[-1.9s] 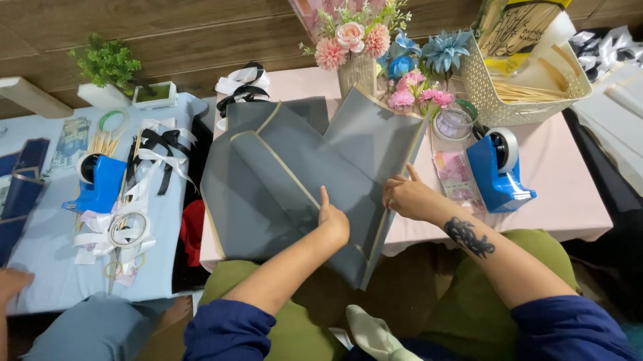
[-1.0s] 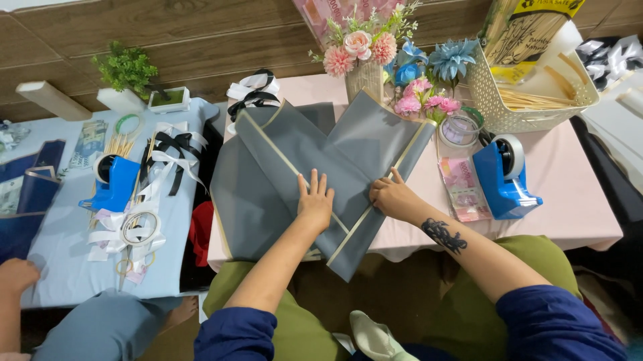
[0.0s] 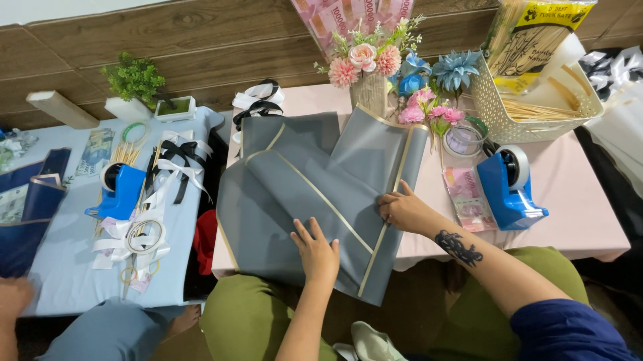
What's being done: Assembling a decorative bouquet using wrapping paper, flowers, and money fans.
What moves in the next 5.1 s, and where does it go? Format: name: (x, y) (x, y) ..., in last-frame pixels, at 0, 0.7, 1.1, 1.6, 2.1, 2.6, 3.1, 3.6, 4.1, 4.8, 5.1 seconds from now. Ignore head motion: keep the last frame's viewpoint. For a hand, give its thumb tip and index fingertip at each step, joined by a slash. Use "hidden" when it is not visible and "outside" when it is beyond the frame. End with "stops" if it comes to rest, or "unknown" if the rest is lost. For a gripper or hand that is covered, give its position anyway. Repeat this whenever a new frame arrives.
left hand: (335, 243)/(310, 222) (300, 245)/(278, 233) (342, 252)/(319, 230) (344, 246)/(319, 227) (349, 242)/(326, 222) (353, 245)/(333, 220) (354, 245)/(331, 223) (354, 244)/(331, 222) (356, 244)/(332, 222) (356, 239)/(331, 222) (371, 241)/(333, 222)
right hand: (389, 221)/(389, 220) (378, 217)/(376, 216) (377, 217)/(375, 215) (377, 218)/(374, 216) (375, 220)/(372, 219) (380, 220)/(375, 217) (373, 217)/(374, 207) (392, 200)/(414, 189) (379, 232)/(376, 210) stops

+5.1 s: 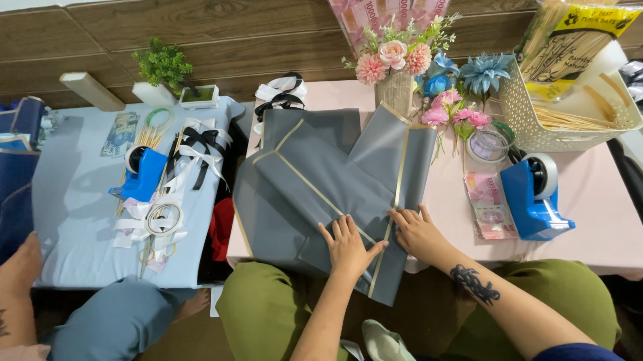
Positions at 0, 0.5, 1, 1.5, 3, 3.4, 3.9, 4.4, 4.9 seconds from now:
vase with pink flowers and money fan: (393, 61) (393, 61) (390, 61) (380, 56) (364, 61) stops
left hand: (387, 241)/(349, 219) (400, 259)/(352, 220) (397, 259)/(349, 223) (393, 251)/(361, 216) (391, 251)/(345, 214) (391, 247)/(347, 216) stops
right hand: (397, 234)/(390, 213) (393, 231)/(388, 210) (410, 94)/(424, 71) (388, 82)/(390, 70) (386, 92)/(400, 73) (417, 159)/(418, 150) (406, 216)/(417, 192) (392, 232)/(398, 201) (388, 239)/(393, 213)

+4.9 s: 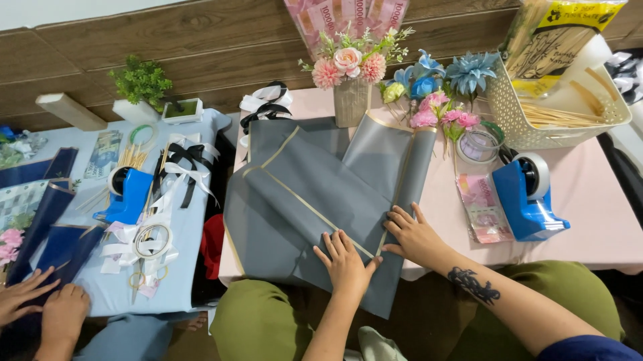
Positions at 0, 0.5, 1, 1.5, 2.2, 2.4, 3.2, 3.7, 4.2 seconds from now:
left hand: (381, 257)/(338, 231) (377, 261)/(345, 237) (375, 260)/(345, 237) (376, 259)/(348, 242) (374, 262)/(346, 244) (371, 261)/(340, 239) (367, 257)/(337, 243) (381, 268)/(338, 242) (372, 263)/(338, 240)
right hand: (382, 250)/(386, 222) (383, 251)/(389, 226) (384, 253)/(389, 251) (383, 255)/(390, 252) (385, 258)/(390, 252) (386, 259)/(387, 250) (391, 259)/(389, 242) stops

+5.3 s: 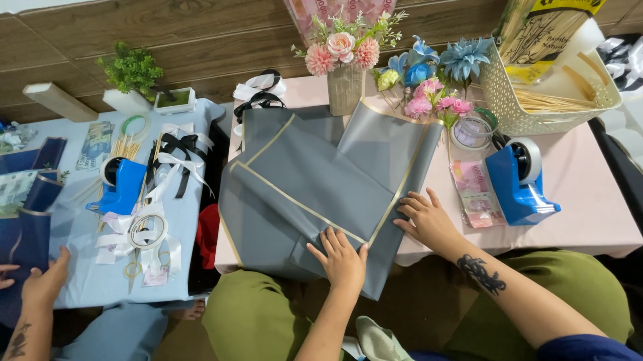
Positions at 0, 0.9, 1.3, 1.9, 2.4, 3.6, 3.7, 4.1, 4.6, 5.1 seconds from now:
right hand: (395, 223)/(400, 211) (414, 181)/(422, 160) (520, 173)/(529, 166) (553, 204)/(543, 201) (547, 202)/(541, 207) (542, 215)/(545, 221) (542, 215)/(546, 220) (470, 223)/(467, 228) (372, 236)/(373, 240) (369, 238)/(371, 242)

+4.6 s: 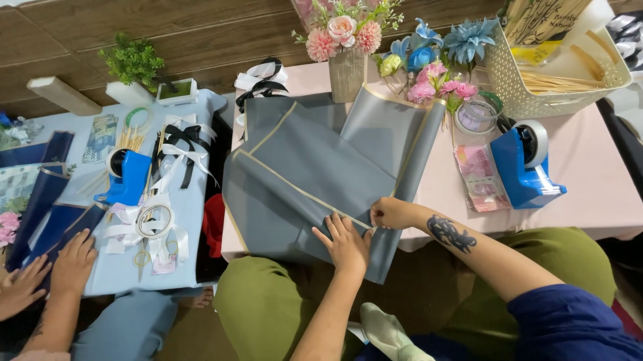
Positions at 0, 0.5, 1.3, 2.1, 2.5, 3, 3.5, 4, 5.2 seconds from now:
left hand: (370, 233)/(345, 221) (367, 235)/(345, 222) (303, 230)/(289, 231) (317, 233)/(305, 230) (316, 233)/(307, 236) (314, 220)/(315, 218) (309, 226)/(312, 224) (315, 236)/(320, 233) (301, 240)/(301, 230)
right hand: (377, 222)/(378, 226) (374, 225)/(376, 228) (374, 225)/(377, 219) (343, 245)/(359, 221) (343, 245)/(360, 221) (343, 246)/(361, 220) (338, 236)/(359, 224) (326, 235)/(361, 226) (367, 276)/(360, 254)

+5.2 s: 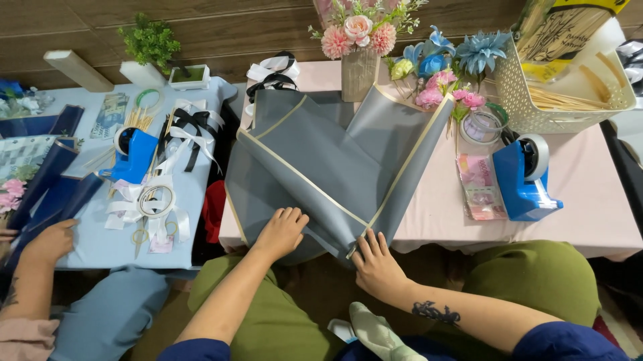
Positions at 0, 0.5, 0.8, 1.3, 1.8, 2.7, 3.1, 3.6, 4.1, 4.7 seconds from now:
left hand: (299, 233)/(300, 223) (301, 227)/(306, 226) (306, 216)/(307, 218) (307, 208)/(305, 209) (306, 205)/(306, 205) (286, 212)/(297, 208) (351, 216)/(324, 191) (352, 217)/(325, 192) (369, 216)/(328, 202) (368, 216)/(327, 202)
right hand: (360, 273)/(355, 251) (365, 270)/(369, 265) (361, 269)/(360, 255) (349, 255)/(352, 249) (355, 257)/(346, 244) (350, 278)/(351, 250) (360, 237)/(365, 214) (401, 189)/(415, 168) (393, 188)/(406, 166) (415, 142)/(428, 120)

